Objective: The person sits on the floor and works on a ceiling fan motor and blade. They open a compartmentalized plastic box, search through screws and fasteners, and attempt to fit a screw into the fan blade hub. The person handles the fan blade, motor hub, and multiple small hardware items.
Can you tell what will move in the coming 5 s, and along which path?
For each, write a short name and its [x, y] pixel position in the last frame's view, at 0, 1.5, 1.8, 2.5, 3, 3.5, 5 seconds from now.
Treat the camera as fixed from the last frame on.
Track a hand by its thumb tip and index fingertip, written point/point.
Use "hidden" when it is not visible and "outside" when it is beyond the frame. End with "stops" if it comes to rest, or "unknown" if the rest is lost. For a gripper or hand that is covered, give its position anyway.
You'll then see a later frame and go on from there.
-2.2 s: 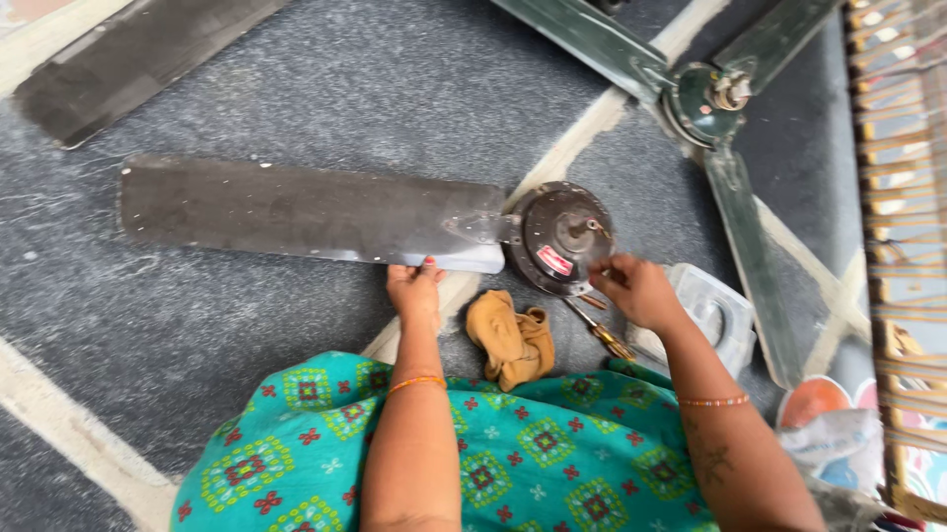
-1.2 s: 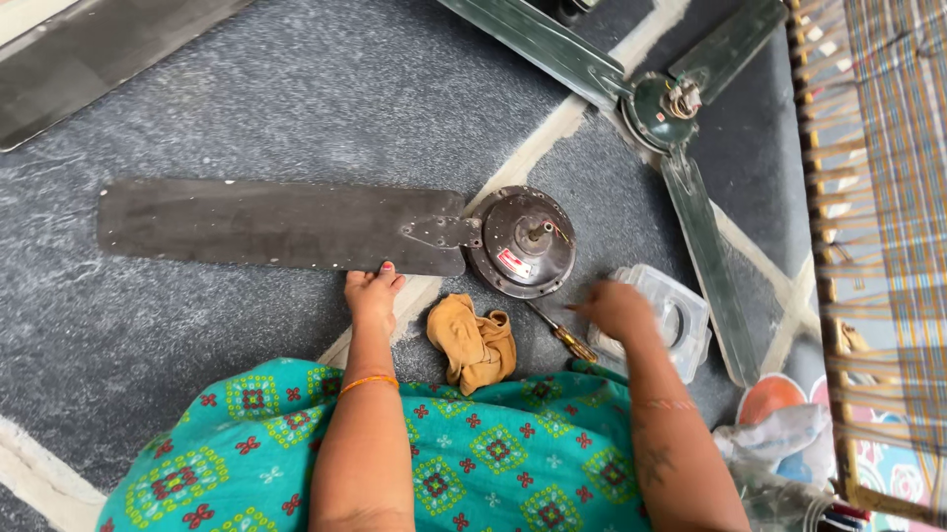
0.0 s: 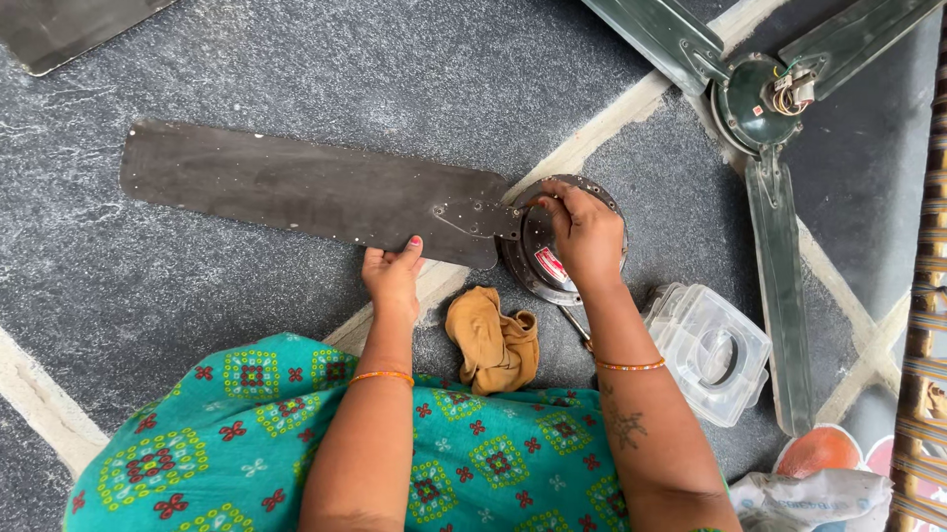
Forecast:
brown fan blade: [314, 189] [282, 155] [275, 150] [277, 149] [273, 144] [302, 166] [315, 172]
small brown-handled screwdriver: [530, 204] [520, 206] [530, 204] [526, 207] [524, 210] [554, 194] [561, 202]
left hand: [417, 240]/[402, 230] [416, 229]/[395, 214] [415, 229]/[396, 216] [417, 230]/[396, 211] [417, 228]/[397, 209] [418, 231]/[401, 216] [417, 231]/[402, 226]
right hand: [545, 198]/[548, 187] [529, 193]/[539, 188] [540, 189]/[564, 195] [542, 193]/[562, 205] [536, 206]/[546, 198] [566, 182]/[588, 207] [574, 180]/[591, 197]

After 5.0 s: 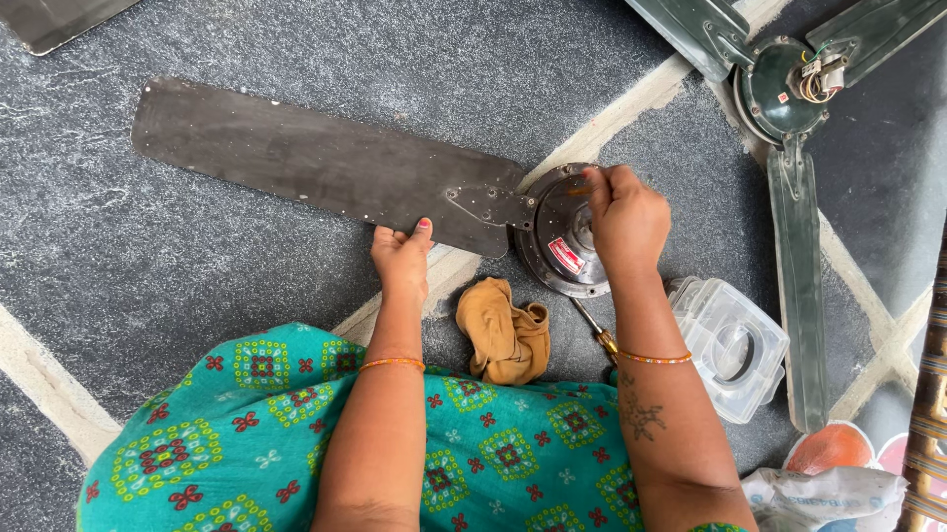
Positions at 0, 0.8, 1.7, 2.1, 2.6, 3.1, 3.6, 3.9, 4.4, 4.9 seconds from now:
brown fan blade: [326, 161] [296, 132] [331, 157] [335, 157] [345, 156] [361, 166] [483, 180] stops
small brown-handled screwdriver: [574, 192] [551, 198] [529, 262] stops
clear plastic lid with handle: [732, 349] [732, 349] [732, 349] [732, 349] [732, 349] [732, 349] [732, 349] [732, 349] [743, 324] [761, 324]
clear compartment box of screws: [721, 353] [721, 353] [721, 353] [721, 353] [721, 353] [721, 353] [721, 353] [721, 353] [715, 328] [715, 328]
left hand: [427, 221]/[413, 217] [426, 217]/[406, 201] [422, 218]/[407, 206] [423, 219]/[406, 204] [427, 221]/[412, 207] [402, 215]/[388, 207] [479, 227]/[449, 204] [687, 301]/[672, 286] [683, 285]/[670, 294] [709, 291]/[704, 285]
right hand: [588, 169]/[605, 187] [563, 185]/[579, 194] [545, 197]/[554, 181] [535, 214]/[540, 191] [540, 207]/[541, 195] [659, 169]/[659, 160] [813, 382]/[798, 377] [754, 353]/[739, 367] [774, 365]/[771, 372] [768, 372]/[765, 380]

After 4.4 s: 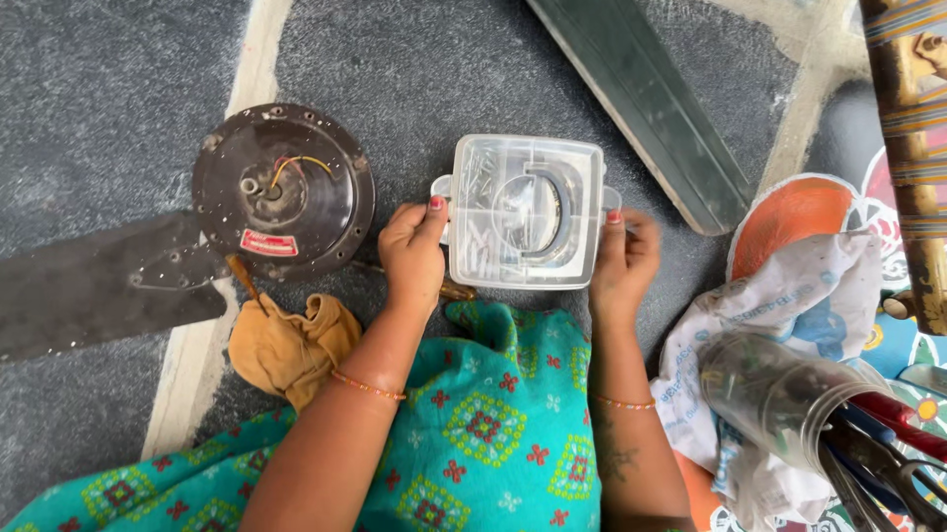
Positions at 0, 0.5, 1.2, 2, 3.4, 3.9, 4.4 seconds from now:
clear plastic lid with handle: [525, 211] [515, 216] [480, 162] [183, 185] [168, 196] [136, 201] outside
small metal screw: hidden hidden hidden hidden [477, 203] [520, 180] [495, 246]
left hand: [440, 208]/[445, 219] [439, 215]/[434, 208] [409, 216]/[371, 174] [163, 271]/[94, 244] [142, 281]/[92, 252] [120, 285]/[65, 258] outside
right hand: [613, 220]/[618, 228] [588, 247]/[598, 253] [613, 252]/[612, 222] [558, 223]/[569, 184] [489, 213]/[486, 200] [538, 181]/[530, 185] [507, 230]/[502, 245]

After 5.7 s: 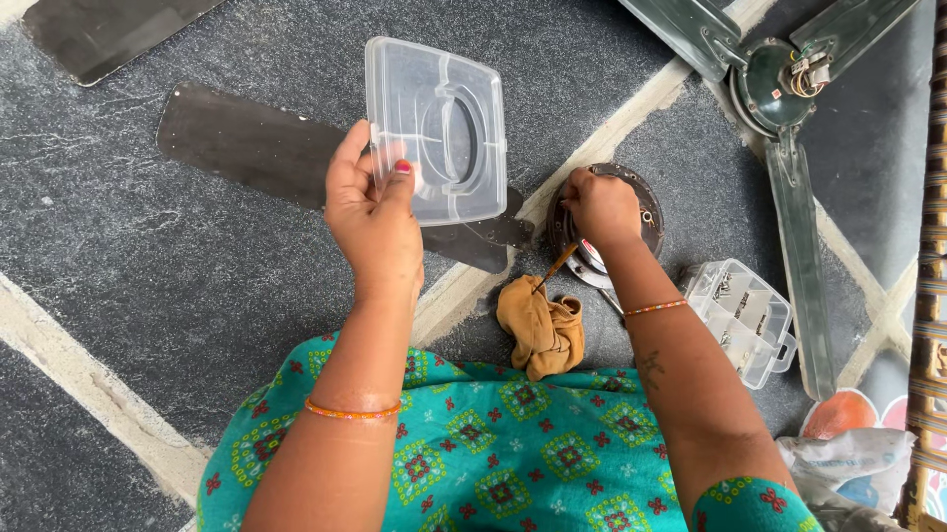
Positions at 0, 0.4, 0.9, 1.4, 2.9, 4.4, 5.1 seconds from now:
clear plastic lid with handle: [438, 133] [439, 131] [444, 134] [437, 139] [455, 161] [427, 172] [430, 178]
left hand: [406, 165]/[367, 124] [407, 166]/[368, 125] [412, 167]/[373, 124] [405, 171]/[369, 129] [424, 186]/[394, 147] [398, 193]/[375, 146] [398, 195]/[382, 155]
right hand: [568, 201]/[573, 195] [578, 200]/[575, 190] [567, 204]/[575, 200] [566, 201]/[561, 190] [568, 198]/[565, 190] [742, 291]/[743, 282] [731, 288]/[734, 279]

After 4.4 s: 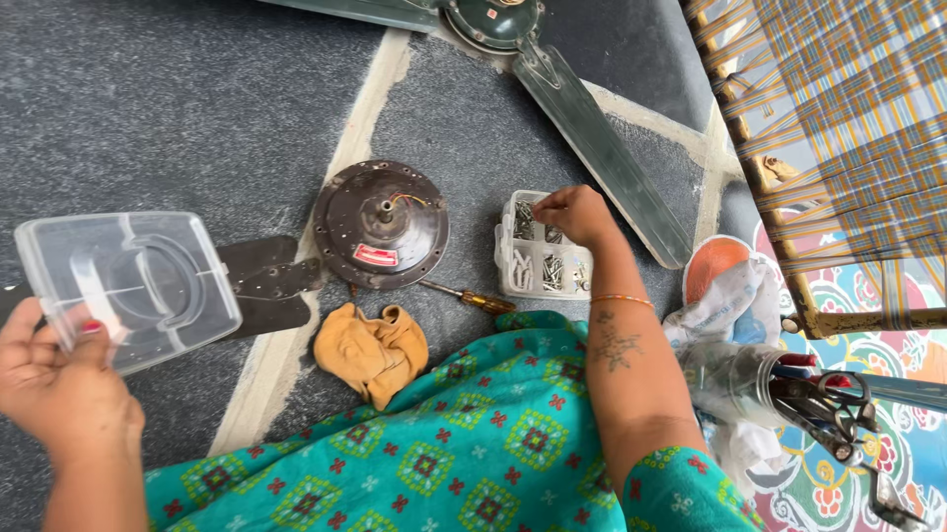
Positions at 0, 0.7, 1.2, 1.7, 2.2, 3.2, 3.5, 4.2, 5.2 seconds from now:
clear plastic lid with handle: [130, 288] [148, 288] [138, 293] [148, 285] [148, 278] [169, 261] [164, 262] [161, 262] [156, 266]
left hand: [104, 328]/[38, 300] [115, 326]/[65, 300] [99, 339]/[92, 335] [114, 321]/[71, 296] [112, 316]/[57, 288] [141, 304]/[86, 274] [135, 306]/[80, 276] [129, 310]/[73, 278] [126, 311]/[71, 281]
right hand: [539, 220]/[538, 210] [532, 220]/[531, 211] [534, 223]/[524, 215] [523, 229]/[527, 217] [509, 223]/[505, 210] [317, 229]/[321, 227] [322, 235]/[326, 229] stops

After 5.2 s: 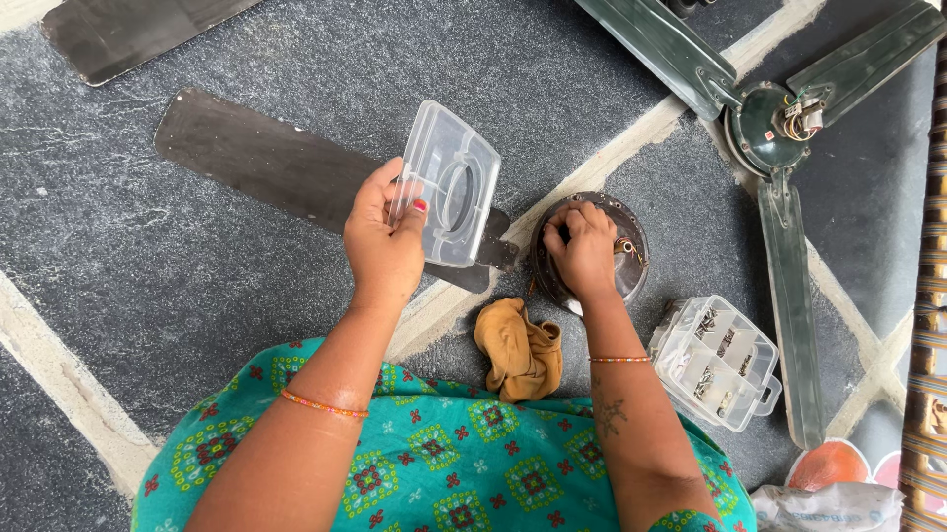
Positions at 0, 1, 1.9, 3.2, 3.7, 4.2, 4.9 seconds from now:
clear plastic lid with handle: [448, 183] [429, 186] [731, 194] [684, 227] stops
clear compartment box of screws: [713, 362] [713, 362] [713, 362] [715, 343] [701, 343] stops
left hand: [416, 205]/[400, 162] [403, 206]/[385, 162] [728, 229]/[724, 199] [712, 324]/[688, 308] [696, 322]/[683, 308] stops
right hand: [550, 230]/[556, 224] [605, 210]/[612, 194] outside [946, 365]/[940, 352] [819, 294]/[782, 289] [862, 299]/[787, 292] [711, 323]/[698, 314]

